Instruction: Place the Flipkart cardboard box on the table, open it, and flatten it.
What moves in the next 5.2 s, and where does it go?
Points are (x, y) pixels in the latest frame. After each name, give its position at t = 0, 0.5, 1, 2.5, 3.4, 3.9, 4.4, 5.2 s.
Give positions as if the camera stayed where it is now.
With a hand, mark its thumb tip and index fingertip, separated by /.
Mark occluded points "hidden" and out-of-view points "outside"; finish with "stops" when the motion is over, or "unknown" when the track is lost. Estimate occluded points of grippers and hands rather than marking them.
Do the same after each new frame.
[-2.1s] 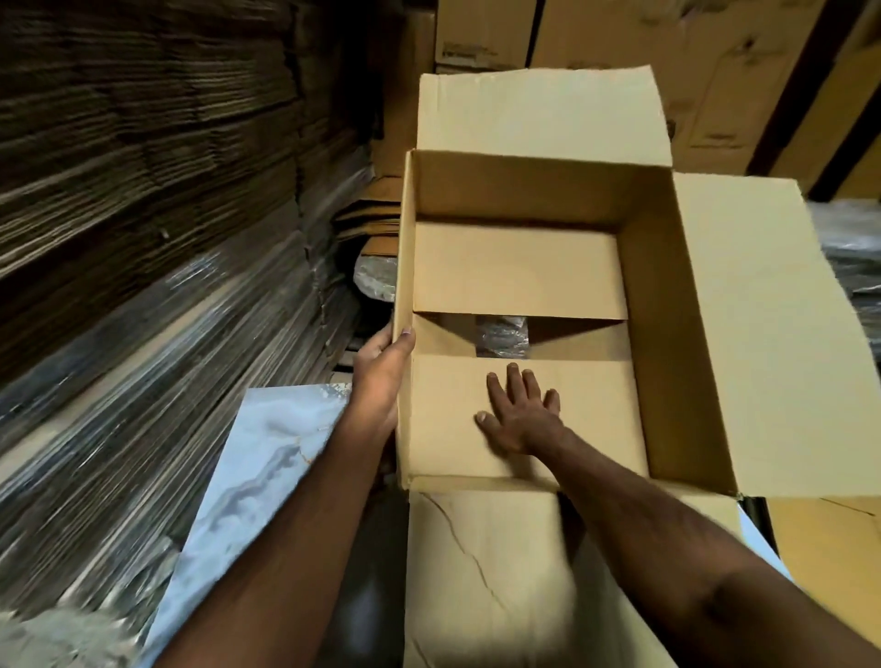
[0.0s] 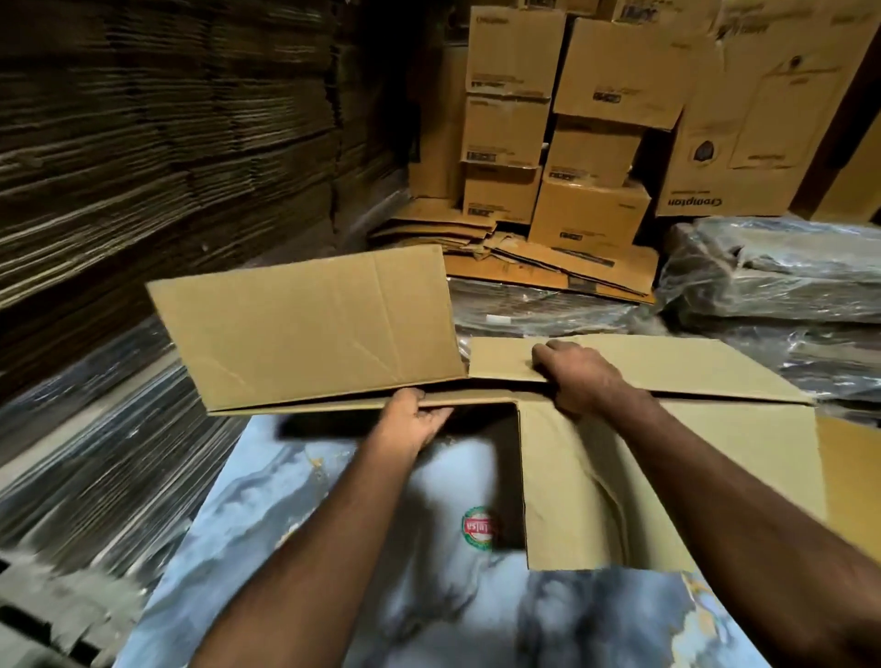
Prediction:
yellow Flipkart cardboard box: (502, 390) (527, 470) (520, 533) (470, 552) (476, 399) (515, 482) (639, 525) outside
right hand: (556, 387)/(536, 361) (485, 469)/(472, 444) (500, 556)/(486, 531) (346, 531)/(369, 488) (353, 402)/(438, 387) (605, 527)/(569, 473) (794, 602)/(738, 522) outside

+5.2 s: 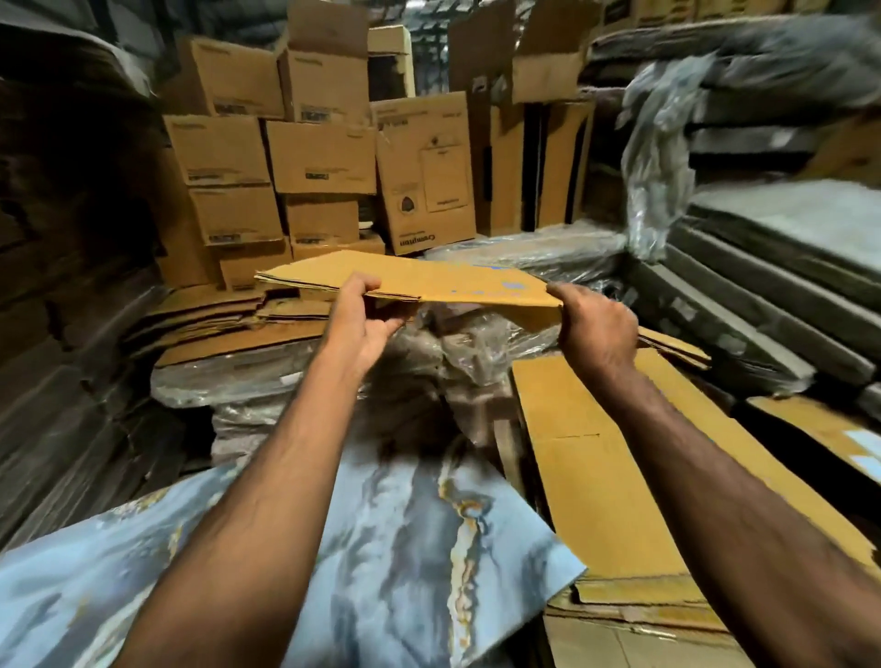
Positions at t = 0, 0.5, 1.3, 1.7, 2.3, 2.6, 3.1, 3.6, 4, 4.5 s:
yellow Flipkart cardboard box: (475, 289) (692, 298) (732, 332) (735, 375) (563, 495) stops
left hand: (385, 285)/(386, 282) (559, 339)/(562, 335) (620, 404)/(624, 404) (606, 454)/(605, 458) (599, 486)/(596, 496) (508, 499)/(519, 491) outside unknown
right hand: (565, 316)/(549, 283) (720, 347)/(695, 327) (711, 406)/(687, 385) (744, 471)/(702, 445) (679, 525)/(663, 496) (588, 509)/(569, 480) outside outside outside outside

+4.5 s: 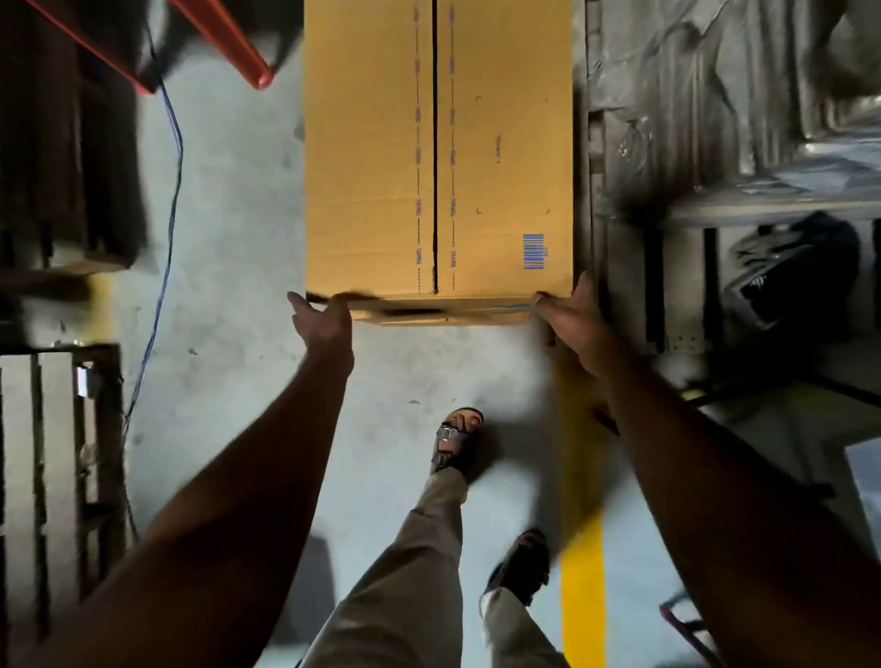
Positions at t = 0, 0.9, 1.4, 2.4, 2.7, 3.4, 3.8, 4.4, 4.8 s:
yellow Flipkart cardboard box: (438, 158) (470, 164) outside hidden hidden outside outside outside hidden
left hand: (343, 296)/(298, 294) (226, 269)/(196, 273) unknown
right hand: (530, 296)/(570, 281) (673, 328)/(719, 316) unknown

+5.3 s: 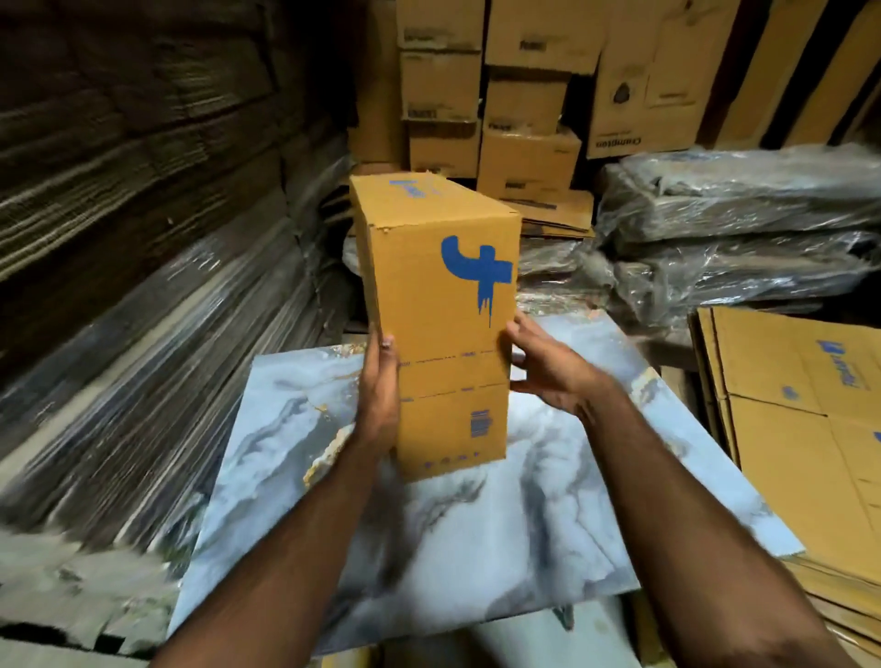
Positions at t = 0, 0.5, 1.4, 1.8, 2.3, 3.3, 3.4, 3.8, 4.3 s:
yellow Flipkart cardboard box: (438, 320) (409, 339) (440, 372) (445, 371) (448, 363) (447, 356) (449, 359) (444, 357) (443, 375)
left hand: (393, 331)/(384, 322) (345, 389)/(381, 377) (433, 449)/(445, 473) (433, 347)/(409, 351) (453, 369)/(394, 353) (391, 292)/(370, 299) (392, 293)/(375, 300) (398, 290)/(373, 299) (399, 380)/(394, 388)
right hand: (502, 324)/(491, 304) (434, 349)/(428, 297) (476, 382)/(463, 391) (470, 348)/(457, 347) (470, 326)/(463, 325) (407, 337)/(434, 308) (412, 335)/(438, 309) (381, 369)/(421, 353) (415, 524)/(393, 441)

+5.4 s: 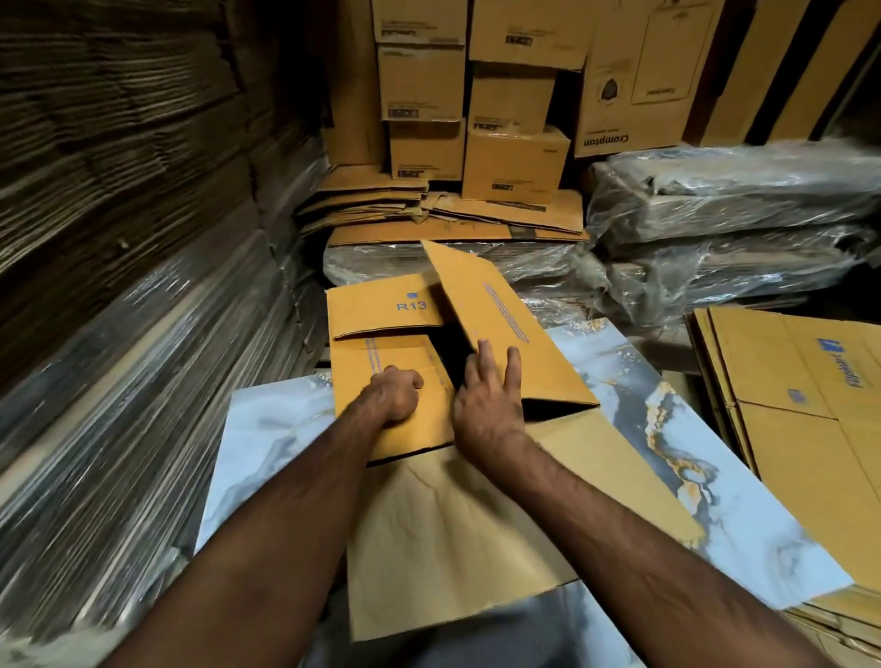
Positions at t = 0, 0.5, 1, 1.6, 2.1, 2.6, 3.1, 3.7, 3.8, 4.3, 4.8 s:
yellow Flipkart cardboard box: (468, 406) (488, 396) (489, 405) (504, 399) (537, 392) (538, 367) (536, 367) (534, 357) (525, 361) (521, 366) (523, 372)
left hand: (409, 393)/(419, 387) (446, 383)/(428, 376) (452, 393)/(437, 383) (427, 379)/(394, 360) (456, 366)/(422, 359) (464, 360)/(424, 333) (455, 356)/(421, 334) (405, 272)/(403, 262) (353, 280)/(357, 273) (363, 371)/(332, 372) (418, 390)/(397, 394)
right hand: (465, 398)/(471, 368) (551, 373)/(568, 322) (585, 394)/(579, 350) (526, 397)/(521, 352) (506, 354)/(503, 325) (468, 293)/(475, 254) (482, 317)/(489, 320) (469, 288)/(411, 311) (425, 307)/(380, 338) (480, 350)/(476, 360) (494, 418)/(490, 410)

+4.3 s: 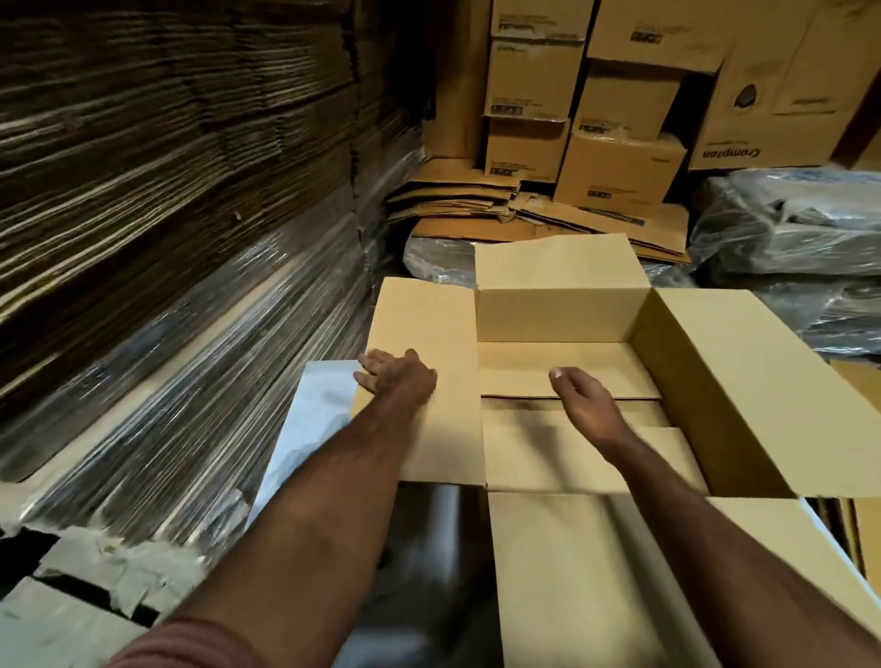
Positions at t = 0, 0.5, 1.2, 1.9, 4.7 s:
yellow Flipkart cardboard box: (592, 393) (593, 399) (644, 348) (661, 340) (600, 466)
left hand: (427, 368)/(398, 363) (478, 397)/(457, 396) (521, 315)/(516, 302) (516, 311)/(511, 305) (335, 416)/(348, 419)
right hand: (551, 370)/(544, 379) (553, 441)/(550, 431) (556, 405)/(574, 375) (592, 329)/(598, 321) (583, 411)/(580, 413)

